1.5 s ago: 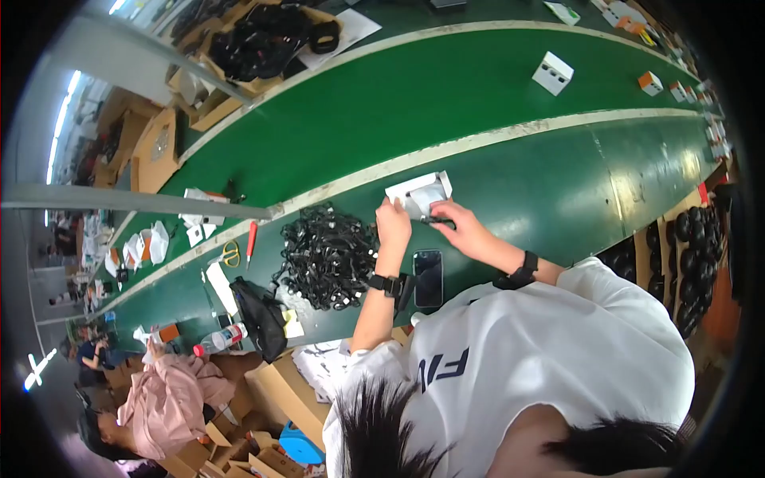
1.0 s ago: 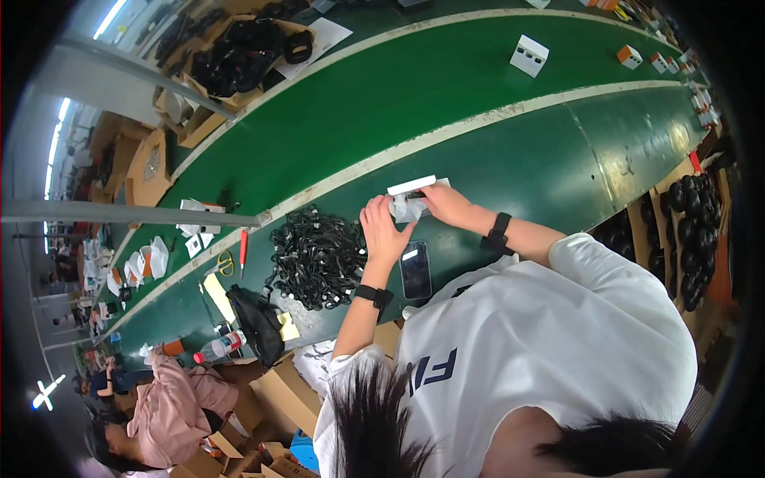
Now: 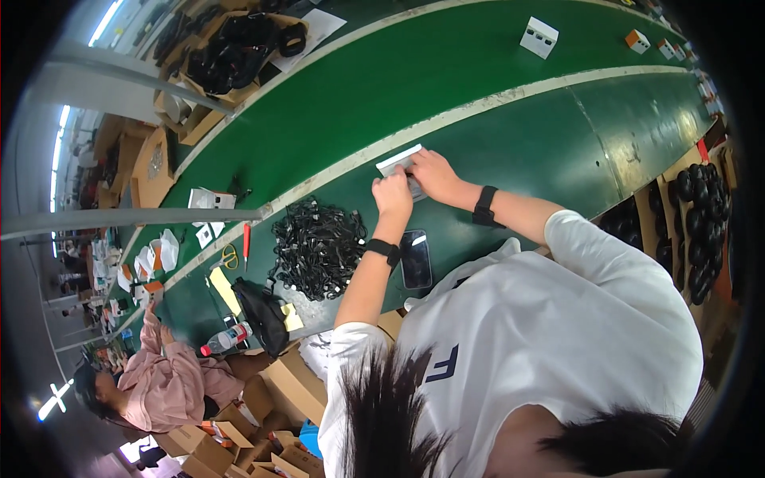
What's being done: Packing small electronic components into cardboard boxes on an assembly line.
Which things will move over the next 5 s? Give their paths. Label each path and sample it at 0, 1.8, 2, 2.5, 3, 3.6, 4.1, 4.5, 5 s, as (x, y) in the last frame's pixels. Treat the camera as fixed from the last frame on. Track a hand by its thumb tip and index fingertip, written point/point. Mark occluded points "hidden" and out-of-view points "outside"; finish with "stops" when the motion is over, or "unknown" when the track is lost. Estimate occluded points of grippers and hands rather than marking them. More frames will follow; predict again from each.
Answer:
white and orange product box: (403, 168) (422, 160) (422, 167) (421, 169) (422, 173) (426, 176) (424, 177) (421, 183) (436, 107)
left hand: (404, 183)/(401, 180) (413, 182)/(412, 169) (423, 194)/(421, 185) (409, 185)/(409, 172) (407, 188)/(388, 167) (419, 198)/(415, 177) (418, 201)/(419, 183) (422, 209)/(425, 190) (331, 177)/(312, 169)
right hand: (415, 176)/(412, 172) (439, 158)/(433, 143) (440, 162)/(434, 148) (431, 178)/(424, 167) (435, 173)/(435, 151) (440, 183)/(434, 172) (442, 184)/(433, 174) (446, 194)/(438, 183) (448, 113)/(439, 86)

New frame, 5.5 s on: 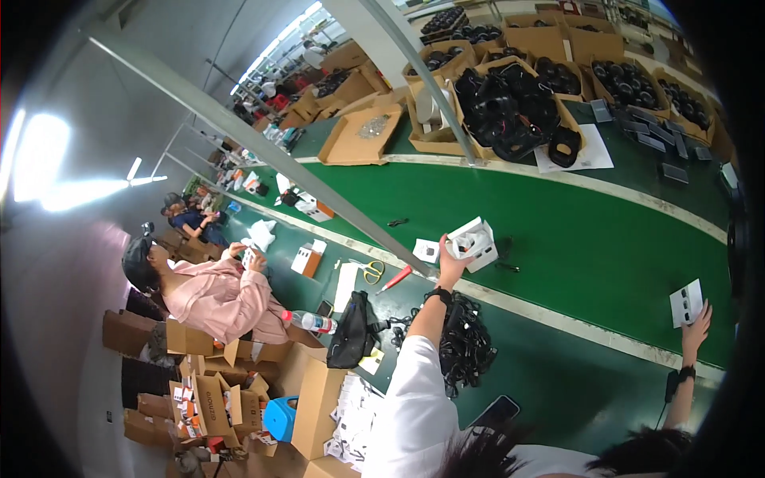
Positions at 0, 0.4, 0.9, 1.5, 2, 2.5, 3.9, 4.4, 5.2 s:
white and orange product box: (686, 304) (721, 335) stops
white and orange product box: (472, 244) (523, 259) (485, 340) (527, 411) (524, 471) (559, 474) (561, 462) (586, 457) (578, 442)
bundled black cable: (508, 266) (508, 266) (560, 256) (637, 355) (593, 423) (569, 436) stops
left hand: (482, 259)/(457, 234) (517, 284)/(495, 258) (493, 362)/(475, 336) (556, 388)/(562, 358) (561, 407)/(569, 369) (563, 392)/(563, 388) (567, 406)/(575, 385) (564, 400)/(577, 377) (571, 399)/(585, 372)
right hand: (682, 333)/(700, 311) (576, 287)/(585, 255) (556, 273)/(562, 260) (656, 336)/(646, 341) (595, 418)/(590, 428) (592, 426)/(589, 430) (588, 390)/(589, 386) (589, 397)/(588, 388) (587, 392)/(590, 382)

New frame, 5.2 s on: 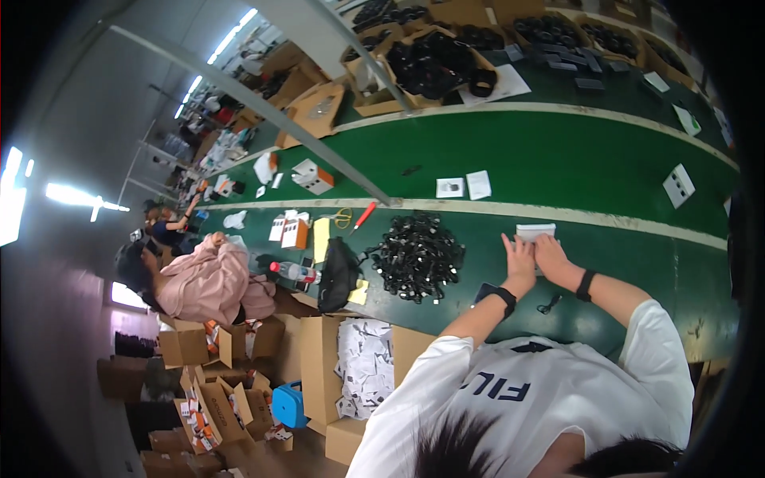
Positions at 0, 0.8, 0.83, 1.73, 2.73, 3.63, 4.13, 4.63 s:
white and orange product box: (535, 240) (539, 246) (539, 246) (539, 243) (536, 255) (538, 261) (534, 253) (596, 205)
white leaflet with product picture: (449, 188) (449, 188) (449, 188) (449, 188) (449, 188) (449, 188) (449, 188) (551, 150)
left hand: (531, 270)/(530, 244) (531, 272)/(531, 247) (532, 272)/(531, 247) (538, 269)/(537, 242) (526, 257)/(516, 242) (529, 272)/(528, 254) (525, 277)/(532, 255) (516, 220)/(512, 202)
right hand: (541, 258)/(539, 249) (545, 265)/(538, 249) (545, 265)/(538, 249) (551, 263)/(542, 246) (548, 261)/(554, 244) (551, 270)/(549, 254) (540, 277)/(541, 257) (599, 227)/(606, 201)

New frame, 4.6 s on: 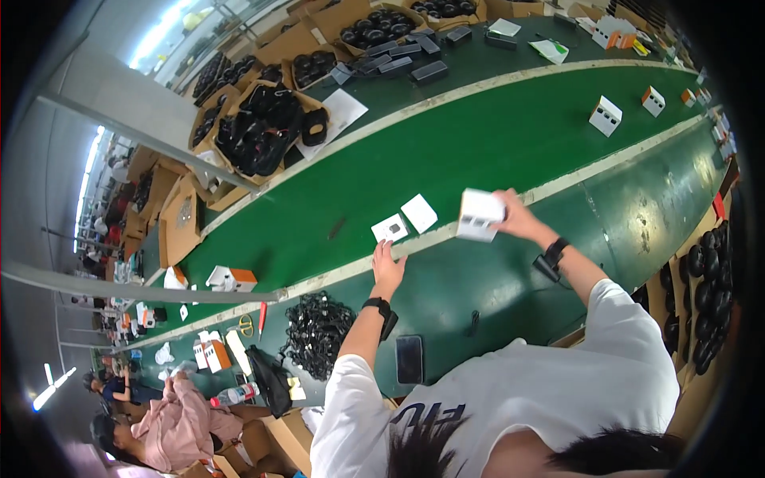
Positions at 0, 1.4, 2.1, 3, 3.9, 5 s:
white and orange product box: (480, 215) (622, 183) stops
white and orange product box: (232, 280) (232, 280) (232, 280) (232, 280) (268, 268) (461, 309)
bundled black cable: (473, 321) (473, 321) (473, 321) (456, 314) (497, 333) (471, 308)
bundled black cable: (337, 227) (337, 227) (371, 219) (470, 323) (500, 340) hidden
white leaflet with product picture: (390, 228) (319, 286) hidden hidden hidden hidden
plain white leaflet: (420, 213) (408, 269) hidden hidden hidden hidden
left hand: (403, 259)/(391, 243) (391, 277)/(388, 274) (371, 454)/(377, 452) (387, 404)/(387, 401) (272, 255)/(275, 253) (441, 311)/(438, 303)
right hand: (494, 228)/(492, 197) (417, 276)/(411, 270) (382, 222)/(374, 213) (475, 318)/(472, 311) (500, 341)/(506, 336) (476, 312)/(467, 296)

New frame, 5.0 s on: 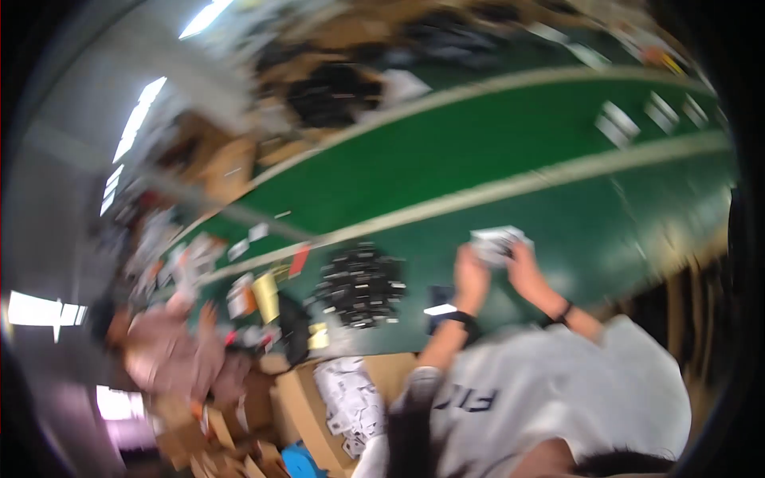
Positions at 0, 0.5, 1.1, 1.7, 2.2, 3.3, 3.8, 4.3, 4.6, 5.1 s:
white and orange product box: (498, 246) (499, 251) (494, 247) (489, 242) (480, 237) (481, 237) stops
bundled black cable: (507, 251) (501, 247) (504, 232) (497, 229) (485, 226) (483, 245) (485, 244) (487, 243) hidden hidden
left hand: (477, 260)/(475, 252) (482, 241)/(480, 238) (502, 248)/(497, 237) (493, 239)/(492, 239) (482, 242)/(482, 245) (481, 259)/(478, 251) (480, 255)/(480, 247) stops
right hand: (511, 261)/(503, 243) (508, 252)/(504, 243) (505, 238)/(501, 230) (501, 233)/(498, 226) (497, 235)/(489, 226) (495, 247)/(491, 247) (499, 245)/(493, 242) (500, 245)/(493, 243) (504, 234)/(506, 229) (496, 255)/(496, 244)

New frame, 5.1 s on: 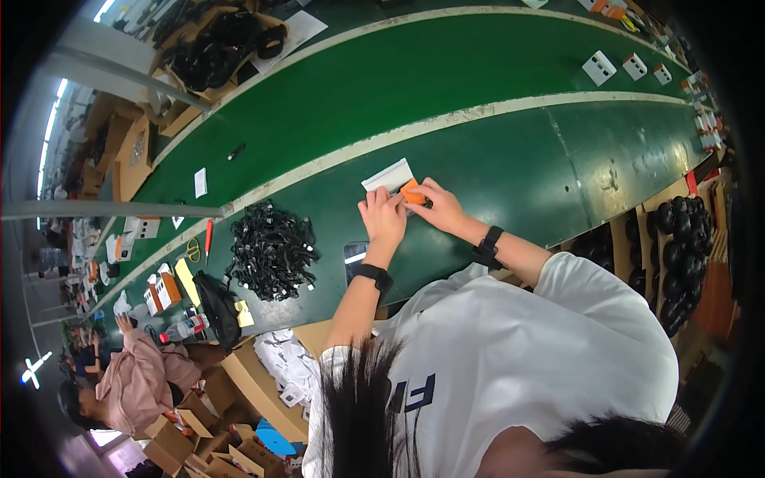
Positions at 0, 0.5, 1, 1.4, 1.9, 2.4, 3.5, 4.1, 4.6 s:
white and orange product box: (397, 188) (397, 198) (405, 199) (401, 201) (392, 153) (424, 59) (434, 55) stops
bundled black cable: (432, 178) (428, 186) (432, 193) (434, 199) (445, 158) (454, 184) (384, 146) (415, 176) (411, 188)
bundled black cable: (237, 152) (237, 152) (237, 152) (237, 152) (237, 152) (237, 152) (339, 131) hidden hidden
plain white leaflet: (200, 183) (200, 183) (200, 183) (200, 183) (200, 183) (200, 183) (200, 183) (257, 167) (216, 205)
white leaflet with product picture: (177, 221) (177, 221) (177, 221) (177, 221) (177, 221) (177, 221) (177, 221) (177, 221) (226, 196)
left hand: (401, 202)/(400, 194) (394, 210)/(378, 194) (404, 218)/(396, 197) (404, 225)/(405, 205) (400, 176)/(385, 150) (429, 83)/(420, 62) (334, 140)/(334, 143) (257, 160)/(243, 173) (216, 195)/(215, 208)
right hand: (414, 203)/(413, 190) (414, 195)/(411, 175) (426, 206)/(412, 188) (426, 213)/(412, 195) (432, 169)/(425, 150) (447, 188)/(444, 181) (378, 154)/(380, 157) (411, 182)/(415, 185) (405, 193)/(407, 195)

